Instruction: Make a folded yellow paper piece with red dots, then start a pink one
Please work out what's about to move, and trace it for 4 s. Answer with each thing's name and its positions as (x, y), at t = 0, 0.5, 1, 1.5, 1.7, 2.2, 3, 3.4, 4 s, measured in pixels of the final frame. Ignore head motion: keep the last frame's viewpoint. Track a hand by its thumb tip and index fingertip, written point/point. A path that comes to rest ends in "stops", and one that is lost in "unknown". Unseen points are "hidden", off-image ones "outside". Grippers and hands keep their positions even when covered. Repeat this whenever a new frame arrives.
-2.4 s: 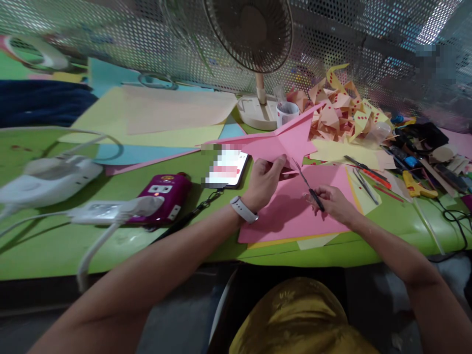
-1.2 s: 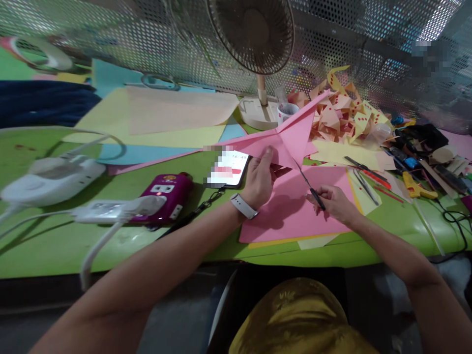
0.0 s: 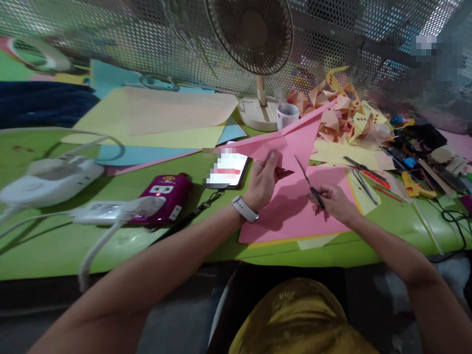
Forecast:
folded pink paper piece: (290, 147) (292, 147) (297, 153) (297, 153) (297, 153) (299, 158) stops
left hand: (280, 148)/(275, 171) (283, 150)/(279, 169) (289, 155)/(284, 177) (289, 156)/(284, 178) (289, 156)/(284, 178) (293, 160)/(288, 181) (296, 164)/(291, 185) (296, 164)/(291, 185) (294, 161)/(289, 180)

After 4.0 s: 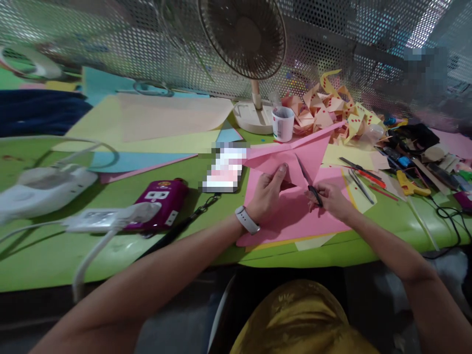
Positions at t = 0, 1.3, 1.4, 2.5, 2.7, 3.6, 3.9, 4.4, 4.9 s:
folded pink paper piece: (296, 162) (306, 178) (306, 181) (304, 187) (305, 189) (307, 192) stops
black and red scissors: (310, 186) (373, 177) stops
left hand: (290, 163)/(285, 182) (300, 174)/(288, 184) (301, 178)/(289, 187) (298, 185)/(299, 185) (298, 184)/(299, 185) (302, 206)/(306, 188) (302, 206)/(306, 188) (303, 206)/(312, 191) (305, 210)/(313, 195)
right hand: (301, 195)/(310, 197) (347, 182)/(341, 170) (335, 187)/(322, 179) (315, 187)/(313, 188) stops

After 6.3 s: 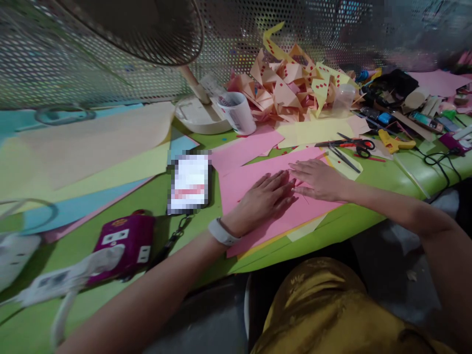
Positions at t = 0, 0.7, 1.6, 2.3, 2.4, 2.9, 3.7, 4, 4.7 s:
folded pink paper piece: (292, 180) (295, 181) (299, 184) (297, 181) (297, 180) (298, 181) (300, 180) stops
left hand: (293, 199)/(294, 185) (292, 200)/(296, 185) (302, 204)/(302, 188) (303, 205)/(303, 189) (303, 206)/(302, 188) (303, 205)/(304, 188) (302, 204)/(302, 189) (306, 177)/(294, 188) (307, 182)/(297, 195)
right hand: (293, 191)/(288, 174) (306, 208)/(295, 177) (314, 204)/(303, 178) (302, 188)/(309, 179) (301, 189)/(308, 179) (307, 186)/(317, 175) stops

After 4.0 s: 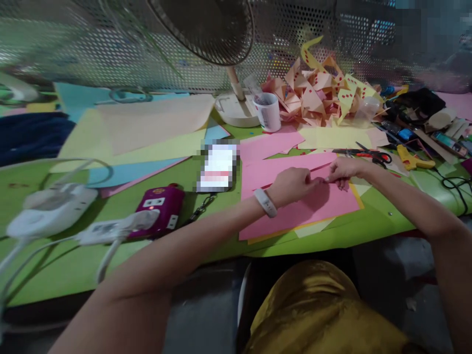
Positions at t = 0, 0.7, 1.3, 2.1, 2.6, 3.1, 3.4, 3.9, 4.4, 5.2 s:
folded pink paper piece: (316, 181) (315, 181) (313, 181) (309, 183) (304, 184) (299, 182) (298, 182) (294, 181) (295, 181) (303, 180)
left hand: (320, 179)/(306, 189) (319, 185)/(309, 195) (314, 181)/(299, 198) (300, 191)/(307, 179) (296, 189)/(306, 174) (282, 184)/(295, 179) (283, 179)/(289, 175) (282, 178)/(282, 179) (283, 179)/(282, 179) (303, 210)/(309, 186)
right hand: (320, 186)/(331, 181) (320, 185)/(332, 180) (321, 185)/(332, 181) (314, 203)/(326, 199) (310, 190)/(302, 189) (308, 192)/(306, 189) (308, 186)/(305, 187) (303, 173)/(305, 169) (304, 178)/(303, 169) (315, 172)/(312, 171)

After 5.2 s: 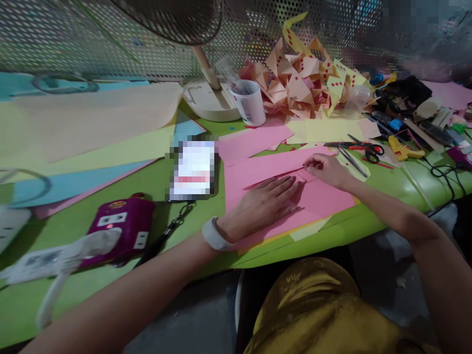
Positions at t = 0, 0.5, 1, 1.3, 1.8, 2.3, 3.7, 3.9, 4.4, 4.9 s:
left hand: (297, 210)/(302, 184) (291, 200)/(301, 185) (292, 203)/(302, 185) (281, 194)/(293, 186) (285, 186)/(291, 182) (279, 189)/(295, 182) (290, 198)/(297, 185) stops
right hand: (308, 168)/(305, 167) (301, 184)/(296, 179) (302, 181)/(298, 177) (303, 181)/(297, 175) (302, 177)/(297, 176) (303, 177)/(298, 178) (303, 172)/(309, 176) (302, 176)/(310, 178) (299, 182)/(309, 179) (303, 182)/(309, 181)

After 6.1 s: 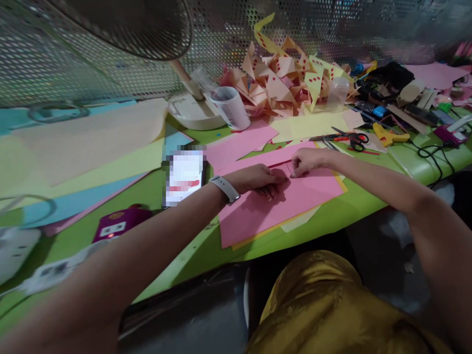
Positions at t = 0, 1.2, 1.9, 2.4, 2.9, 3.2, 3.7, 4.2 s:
folded pink paper piece: (285, 171) (287, 171) (290, 176) stops
left hand: (292, 182)/(280, 193) (282, 179)/(284, 168) (276, 185)/(287, 175) (287, 190)/(293, 175) (288, 191)/(294, 175) (288, 191)/(295, 174) (288, 193)/(296, 178) (289, 193)/(290, 176)
right hand: (293, 178)/(298, 175) (300, 169)/(295, 171) (297, 176)/(300, 176) (294, 172)/(298, 173) (298, 167)/(299, 169) (299, 166)/(300, 169) (295, 168)/(300, 170) (296, 168)/(299, 172)

